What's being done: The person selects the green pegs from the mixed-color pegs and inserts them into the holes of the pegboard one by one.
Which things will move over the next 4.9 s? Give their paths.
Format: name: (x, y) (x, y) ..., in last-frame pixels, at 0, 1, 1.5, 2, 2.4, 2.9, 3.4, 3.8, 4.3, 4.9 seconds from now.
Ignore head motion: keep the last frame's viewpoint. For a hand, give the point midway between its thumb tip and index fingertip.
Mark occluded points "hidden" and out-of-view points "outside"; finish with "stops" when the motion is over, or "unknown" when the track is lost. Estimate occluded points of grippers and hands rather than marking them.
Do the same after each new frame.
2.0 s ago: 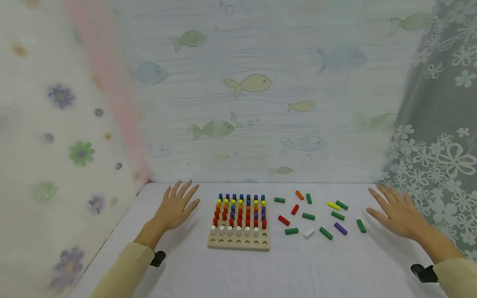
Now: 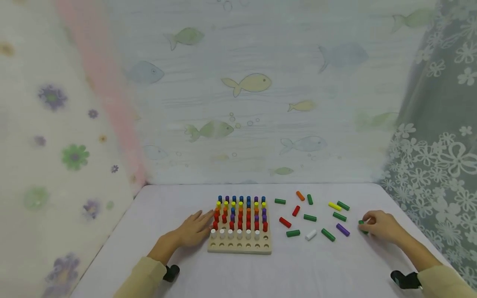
green peg: (363, 226) (362, 220) (352, 215) (340, 213) (327, 215) (314, 217) (306, 219) (296, 221) (281, 224) (263, 228)
right hand: (359, 223) (357, 219) (346, 212) (337, 213) (324, 214) (311, 216) (304, 218) (293, 220) (279, 223) (259, 227)

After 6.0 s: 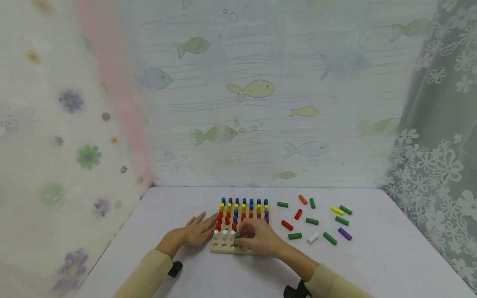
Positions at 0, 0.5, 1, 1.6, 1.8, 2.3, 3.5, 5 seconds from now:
green peg: (237, 239) (226, 242) (222, 240) (221, 240) (221, 240) (218, 240) stops
right hand: (234, 239) (224, 241) (219, 238) (218, 239) (217, 239) (215, 239) (215, 240) (221, 240)

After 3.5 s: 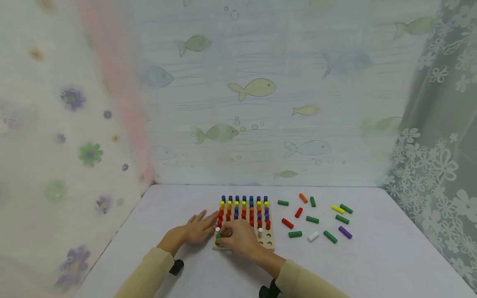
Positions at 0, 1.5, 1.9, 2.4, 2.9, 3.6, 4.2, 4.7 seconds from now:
right hand: (215, 238) (221, 238) (245, 232) (273, 221) (294, 217) (327, 202) (345, 200) (349, 205)

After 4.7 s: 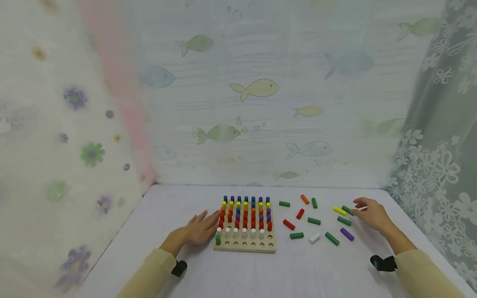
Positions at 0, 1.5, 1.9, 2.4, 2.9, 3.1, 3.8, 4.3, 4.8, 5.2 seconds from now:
green peg: (347, 209) (348, 209) (351, 208) (350, 205) (342, 202) (340, 203) (328, 203) (318, 206) (304, 209) (295, 214)
right hand: (351, 206) (349, 212) (351, 211) (349, 207) (342, 203) (337, 203) (326, 204) (315, 208) (301, 211) (291, 216)

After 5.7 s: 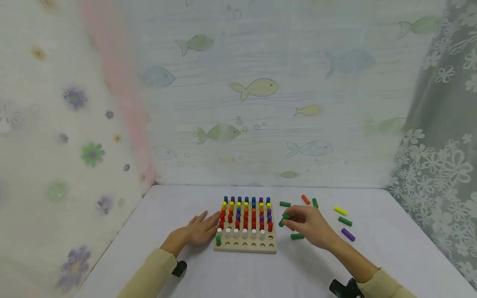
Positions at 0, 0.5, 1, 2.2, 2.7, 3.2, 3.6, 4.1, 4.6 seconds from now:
green peg: (285, 220) (271, 220) (264, 222) (249, 227) (241, 231) (233, 234) (230, 233) (227, 233) (226, 234)
right hand: (280, 221) (267, 219) (259, 221) (244, 226) (236, 229) (228, 231) (225, 231) (222, 232) (220, 234)

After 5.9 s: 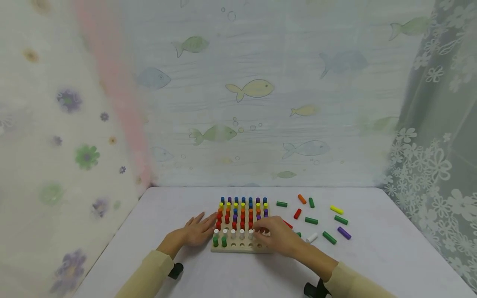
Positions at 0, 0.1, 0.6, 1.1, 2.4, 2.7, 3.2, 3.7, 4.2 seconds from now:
right hand: (251, 233) (255, 232) (272, 224) (292, 218) (336, 210) (338, 211) (339, 215) (338, 217) (337, 219)

